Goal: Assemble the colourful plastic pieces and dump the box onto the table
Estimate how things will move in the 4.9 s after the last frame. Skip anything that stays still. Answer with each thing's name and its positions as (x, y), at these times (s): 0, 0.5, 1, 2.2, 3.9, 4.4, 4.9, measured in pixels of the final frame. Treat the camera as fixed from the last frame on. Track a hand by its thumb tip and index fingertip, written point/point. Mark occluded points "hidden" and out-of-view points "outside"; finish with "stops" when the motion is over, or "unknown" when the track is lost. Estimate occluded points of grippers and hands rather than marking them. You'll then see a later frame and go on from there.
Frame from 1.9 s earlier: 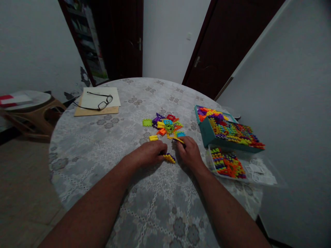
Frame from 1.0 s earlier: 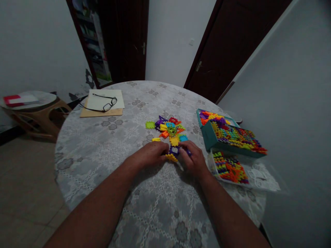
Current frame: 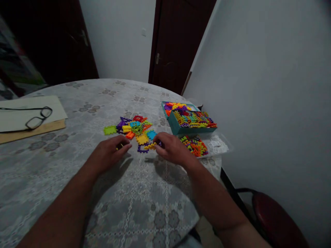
stack of yellow and purple triangle pieces: (151, 146) (199, 139) (194, 138) (195, 141) stops
yellow connector piece: (121, 145) (121, 145) (121, 145) (131, 146) (128, 139) (142, 144) (146, 144)
orange connector piece: (130, 136) (130, 136) (130, 136) (130, 136) hidden (135, 142) (143, 142)
left hand: (130, 146)/(128, 148) (117, 139)/(116, 140) (118, 139)/(116, 140) (129, 150)/(131, 142) (128, 134)/(128, 137) (140, 143)/(142, 140) (144, 151)/(138, 132)
right hand: (156, 147)/(154, 145) (203, 139)/(202, 137) (198, 137)/(197, 136) (137, 153)/(131, 142) (144, 143)/(143, 137) (138, 145)/(138, 135) (141, 144)/(138, 141)

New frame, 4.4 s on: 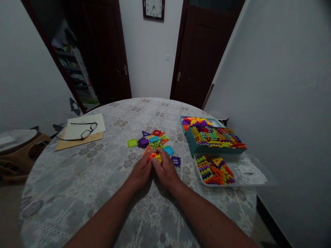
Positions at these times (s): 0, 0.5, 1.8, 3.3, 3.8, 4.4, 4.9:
orange connector piece: (152, 156) (160, 157) hidden hidden hidden hidden hidden
left hand: (156, 158)/(159, 155) (159, 167)/(155, 147) (152, 160)/(156, 160) (137, 150)/(140, 147) (138, 151)/(141, 149) (135, 152)/(134, 142) (140, 155)/(136, 145)
right hand: (154, 160)/(155, 149) (157, 159)/(155, 155) (200, 116)/(203, 114) (154, 135)/(154, 132) (202, 118)/(201, 116) (165, 120)/(166, 117) (142, 145)/(143, 140)

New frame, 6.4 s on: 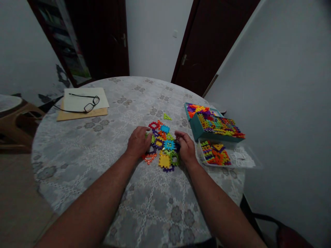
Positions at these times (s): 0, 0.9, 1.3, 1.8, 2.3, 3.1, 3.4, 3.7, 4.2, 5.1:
solid yellow square piece: (165, 160) (165, 160) (165, 160) (165, 160) (165, 160) (167, 164) (165, 160) (164, 155) (165, 161) (158, 156)
blue window square piece: (169, 145) (168, 152) (171, 152) (171, 152) (171, 152) (169, 151) (173, 143) (171, 149) (164, 154) (156, 151)
lime green triangle piece: (167, 117) (167, 117) (167, 117) (172, 123) (174, 139) (179, 141) stops
left hand: (151, 133)/(151, 131) (151, 133)/(153, 129) (165, 119)/(167, 114) (169, 125)/(170, 122) (174, 138)/(172, 139) (164, 169)/(162, 165) (161, 161)/(160, 162) (159, 160)/(161, 151) (159, 161)/(161, 155) (155, 157)/(153, 152)
right hand: (180, 139)/(176, 134) (172, 141)/(167, 136) (179, 140)/(175, 136) (179, 140)/(175, 135) (187, 138)/(182, 136) (174, 157)/(168, 150) (178, 146)/(173, 144) (175, 149)/(170, 145) (169, 158)/(162, 155) (173, 178)/(172, 179)

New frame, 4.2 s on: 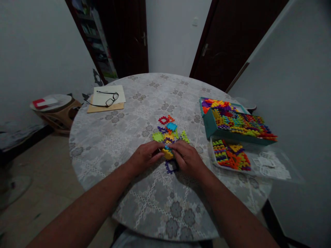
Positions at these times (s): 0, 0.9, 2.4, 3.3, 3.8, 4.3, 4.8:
purple square frame piece: (172, 166) (170, 165) (170, 155) (172, 161) stops
solid yellow square piece: (168, 154) (161, 149) (170, 160) (172, 166) stops
blue window square piece: (168, 148) (160, 144) (169, 158) (172, 164) stops
lime green square frame piece: (182, 161) (182, 161) (182, 161) (183, 162) (174, 156) (173, 157) (172, 158)
left hand: (163, 154)/(166, 149) (158, 150)/(158, 145) (167, 161)/(170, 156) (168, 166)/(172, 162) stops
right hand: (173, 152)/(165, 149) (176, 173)/(175, 173) (189, 148)/(184, 148) (190, 162)/(188, 159) (178, 160)/(175, 158) (180, 156)/(175, 155) (180, 155)/(180, 146)

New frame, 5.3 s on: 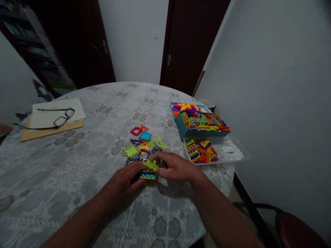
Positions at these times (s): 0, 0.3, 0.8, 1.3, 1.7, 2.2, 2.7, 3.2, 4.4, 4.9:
solid yellow square piece: (148, 178) (149, 177) (149, 178) (150, 178) (150, 178) (148, 174) (199, 116) (194, 114) (192, 116) (192, 116)
solid lime green square piece: (131, 151) (131, 151) (131, 151) (131, 151) (131, 151) (131, 151) (131, 151) (131, 151) (130, 151) (137, 143)
orange triangle piece: hidden hidden hidden hidden hidden hidden hidden hidden (131, 172) (142, 165)
lime green window square piece: (152, 165) (152, 164) (150, 166) (149, 168) (147, 170) (146, 166) hidden hidden hidden hidden
left hand: (143, 180)/(149, 171) (143, 180)/(147, 169) (144, 181)/(148, 171) (145, 181)/(147, 171) (145, 181)/(151, 162) (143, 177)/(148, 158) (134, 167)/(138, 160) (132, 166)/(137, 162) (134, 182)/(130, 153) (146, 164)/(140, 149)
right hand: (157, 173)/(151, 165) (158, 168)/(158, 172) (156, 168)/(159, 172) (156, 170)/(156, 172) (154, 173)/(148, 173) (145, 179)/(144, 169) (198, 115)/(201, 111) (196, 112)/(199, 113) (158, 158)/(156, 148) (160, 155)/(157, 146)

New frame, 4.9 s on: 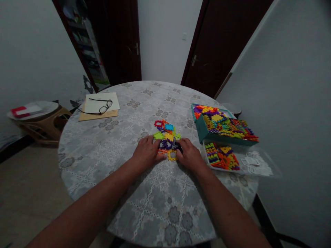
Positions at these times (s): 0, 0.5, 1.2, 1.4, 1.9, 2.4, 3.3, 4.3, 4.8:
purple window square piece: (177, 145) (177, 147) (179, 145) (179, 143) (177, 150) (181, 151) (162, 157) stops
yellow square frame piece: (172, 156) (172, 156) (172, 156) (172, 156) (172, 156) (172, 156) hidden (168, 150) (164, 150)
left hand: (165, 156)/(160, 142) (152, 159)/(157, 147) (155, 159)/(155, 157) (156, 159)/(158, 157) (160, 151)/(161, 148) (159, 159)/(160, 157) (160, 162)/(163, 160) (158, 161)/(161, 159) (159, 159)/(160, 155)
right hand: (178, 150)/(176, 142) (179, 151)/(176, 148) (181, 146)/(180, 146) (184, 142)/(182, 142) (181, 142)/(179, 146) (183, 142)/(182, 141) (165, 157)/(160, 157) (174, 152)/(171, 153) (172, 153)/(167, 148)

